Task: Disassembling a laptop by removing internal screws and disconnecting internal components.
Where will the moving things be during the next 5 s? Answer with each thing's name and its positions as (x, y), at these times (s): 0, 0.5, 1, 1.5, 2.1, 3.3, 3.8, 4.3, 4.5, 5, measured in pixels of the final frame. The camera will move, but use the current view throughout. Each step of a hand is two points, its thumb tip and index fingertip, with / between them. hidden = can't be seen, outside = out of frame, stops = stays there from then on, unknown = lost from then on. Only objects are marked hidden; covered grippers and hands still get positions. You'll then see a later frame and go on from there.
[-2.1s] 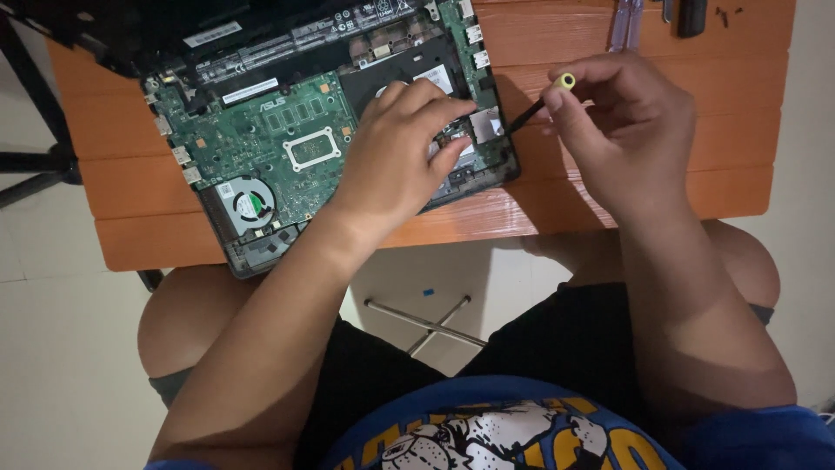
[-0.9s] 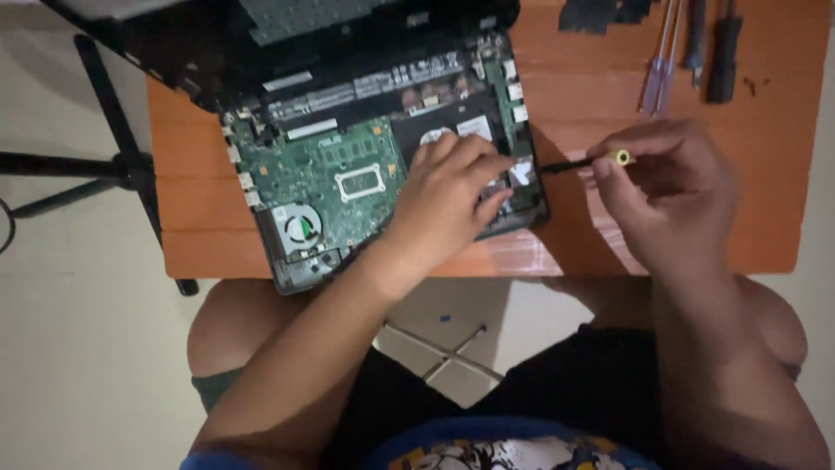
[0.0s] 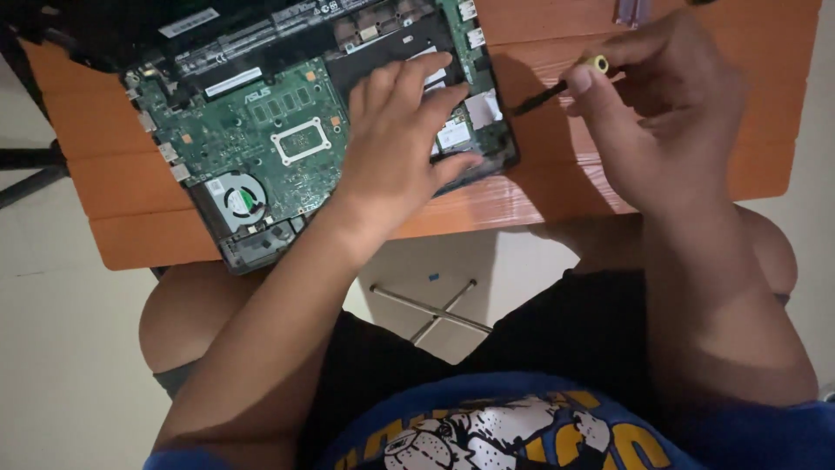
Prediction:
black screwdriver with yellow cap: (555, 90) (553, 96) (547, 98) (541, 100) (527, 116) (528, 110) (525, 112) (523, 114) (513, 120) (504, 126)
left hand: (475, 161)/(462, 90) (478, 163)/(461, 75) (478, 169)/(460, 79) (477, 168)/(460, 81) (478, 167)/(463, 79) (475, 150)/(473, 109) (475, 150)/(473, 109) (474, 152)/(473, 107) (472, 151)/(475, 104) (488, 143)/(503, 114)
right hand: (577, 62)/(598, 71) (576, 65)/(596, 82) (572, 71)/(595, 81) (561, 74)/(586, 82) (536, 115)/(553, 103) (552, 92)/(560, 91) (550, 97)/(560, 87) (546, 101)/(555, 92) (529, 113)/(538, 100) (507, 131)/(508, 106)

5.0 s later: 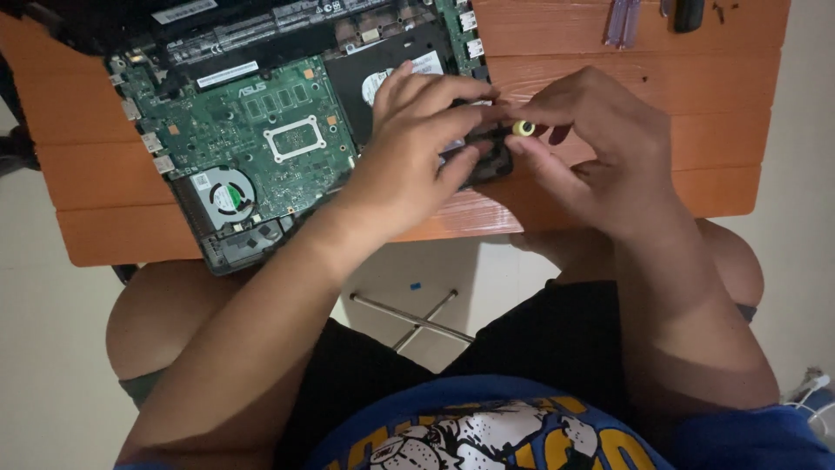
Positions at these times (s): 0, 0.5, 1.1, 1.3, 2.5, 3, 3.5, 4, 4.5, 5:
black screwdriver with yellow cap: (502, 132) (498, 140) (494, 138) (490, 134) (413, 47) (404, 40) (396, 38) (392, 35) (454, 80) (520, 71)
tiny black screw: hidden hidden hidden hidden (483, 136) hidden hidden hidden (644, 90) (644, 90)
left hand: (482, 150)/(498, 122) (493, 146)/(484, 137) (503, 150)/(499, 133) (501, 144)/(496, 128) (427, 54)/(422, 75) (418, 49)/(413, 73) (414, 49)/(407, 68) (409, 46)/(406, 65) (469, 91)/(468, 88) outside
right hand: (506, 137)/(507, 113) (493, 145)/(504, 129) (504, 159)/(511, 97) (540, 126)/(525, 118) (494, 124)/(510, 144) (582, 84)/(590, 99) (684, 65)/(684, 95) (694, 66)/(679, 67) (506, 116)/(511, 70) (523, 95)/(517, 92)

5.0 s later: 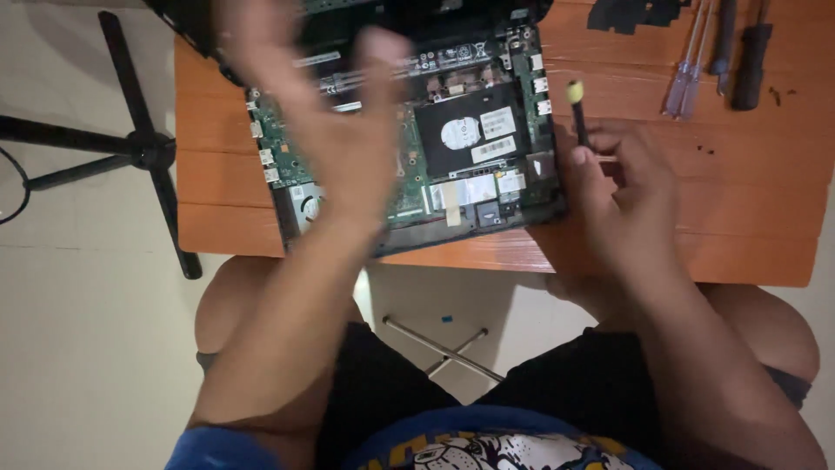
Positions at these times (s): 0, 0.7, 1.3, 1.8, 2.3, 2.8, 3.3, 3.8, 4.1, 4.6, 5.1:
black screwdriver with yellow cap: (582, 133) (591, 115) (576, 95) (563, 101) (564, 136) (584, 134) (589, 127) (544, 131) (500, 141) (496, 148) (615, 100)
black hard drive cover flap: (470, 131) (470, 131) (470, 131) (470, 131) (470, 131) (470, 131) (470, 131) (450, 105) (437, 95) (419, 91) (432, 87)
left hand: (383, 41)/outside (169, 24)/outside (149, 1)/outside (148, 15)/outside (456, 120)/(469, 78) (480, 185)/(488, 156) (487, 180)/(484, 137) (467, 138)/(454, 149) (452, 133)/(432, 161) (439, 132)/(406, 153) (439, 131)/(412, 154)
right hand: (583, 153)/(578, 150) (588, 136)/(582, 149) (597, 136)/(595, 149) (592, 136)/(581, 149) (584, 141)/(584, 139) (603, 137)/(598, 134) (627, 135)/(631, 132) (580, 142)/(582, 143) (553, 152)/(551, 148) (555, 159)/(557, 149) (631, 137)/(620, 118)

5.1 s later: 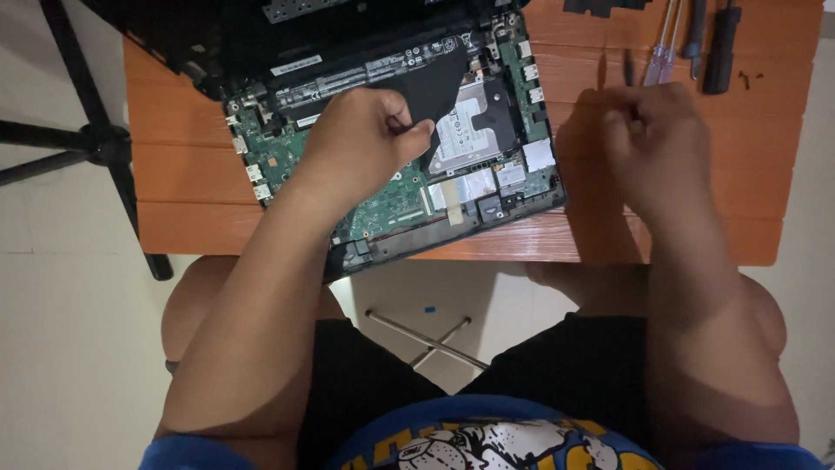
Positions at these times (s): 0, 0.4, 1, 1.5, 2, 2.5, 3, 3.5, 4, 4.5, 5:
black screwdriver with yellow cap: (630, 89) (624, 76) (577, 73) stops
clear purple-handled screwdriver: (658, 50) (658, 50) (658, 50) (658, 50) (646, 70) (631, 91) (628, 88) (561, 118) (594, 116) (629, 72) (552, 85)
right hand: (620, 114)/(607, 96) (593, 122)/(605, 96) (636, 100)/(646, 83) (619, 102)/(636, 77) (625, 106)/(631, 89) (618, 131)/(622, 95) (625, 134)/(617, 84) (568, 161)/(554, 111) (599, 158)/(587, 107) (636, 118)/(614, 111) (571, 111)/(562, 106)

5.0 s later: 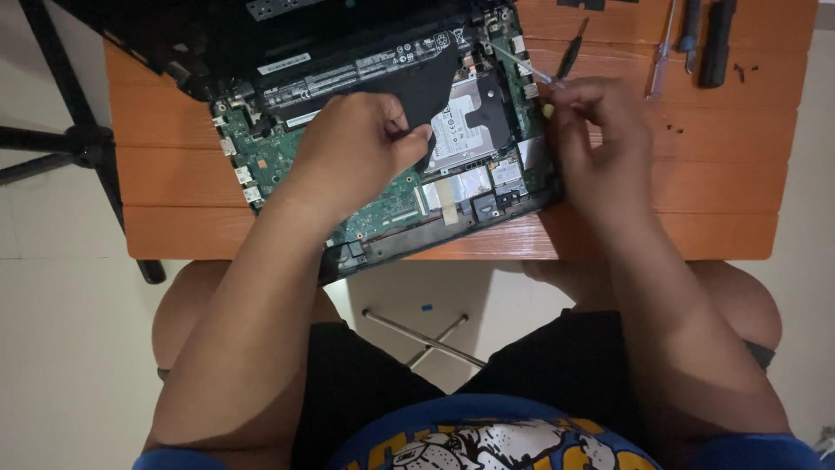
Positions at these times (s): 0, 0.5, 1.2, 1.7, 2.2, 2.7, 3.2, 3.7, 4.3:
clear purple-handled screwdriver: (548, 81) (537, 70) (586, 80) (587, 81) (618, 60) (621, 72) (635, 76) (678, 71) (688, 64)
right hand: (568, 107)/(558, 102) (557, 123)/(538, 87) (602, 113)/(591, 93) (607, 110)/(593, 96) (636, 89)/(620, 76) (643, 80)/(646, 83) (651, 70)/(646, 72) (703, 61)/(704, 62) (720, 56)/(721, 57)

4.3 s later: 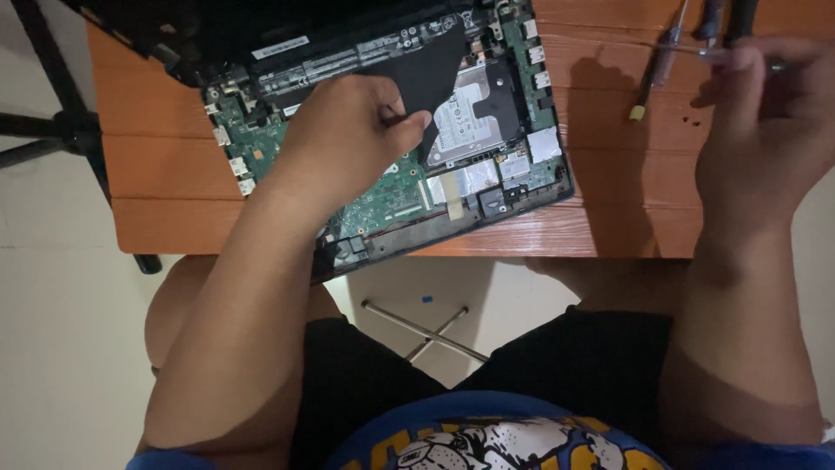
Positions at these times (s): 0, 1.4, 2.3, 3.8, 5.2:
clear purple-handled screwdriver: (711, 54) (525, 160) (495, 187) (482, 199) (514, 167)
left hand: (421, 119)/(392, 145) (416, 123)/(412, 40) (405, 114)/(415, 96) stops
right hand: (748, 45)/(748, 47) (531, 164)/(518, 152) (500, 186)/(483, 177) (483, 203)/(463, 193) (514, 168)/(508, 162)

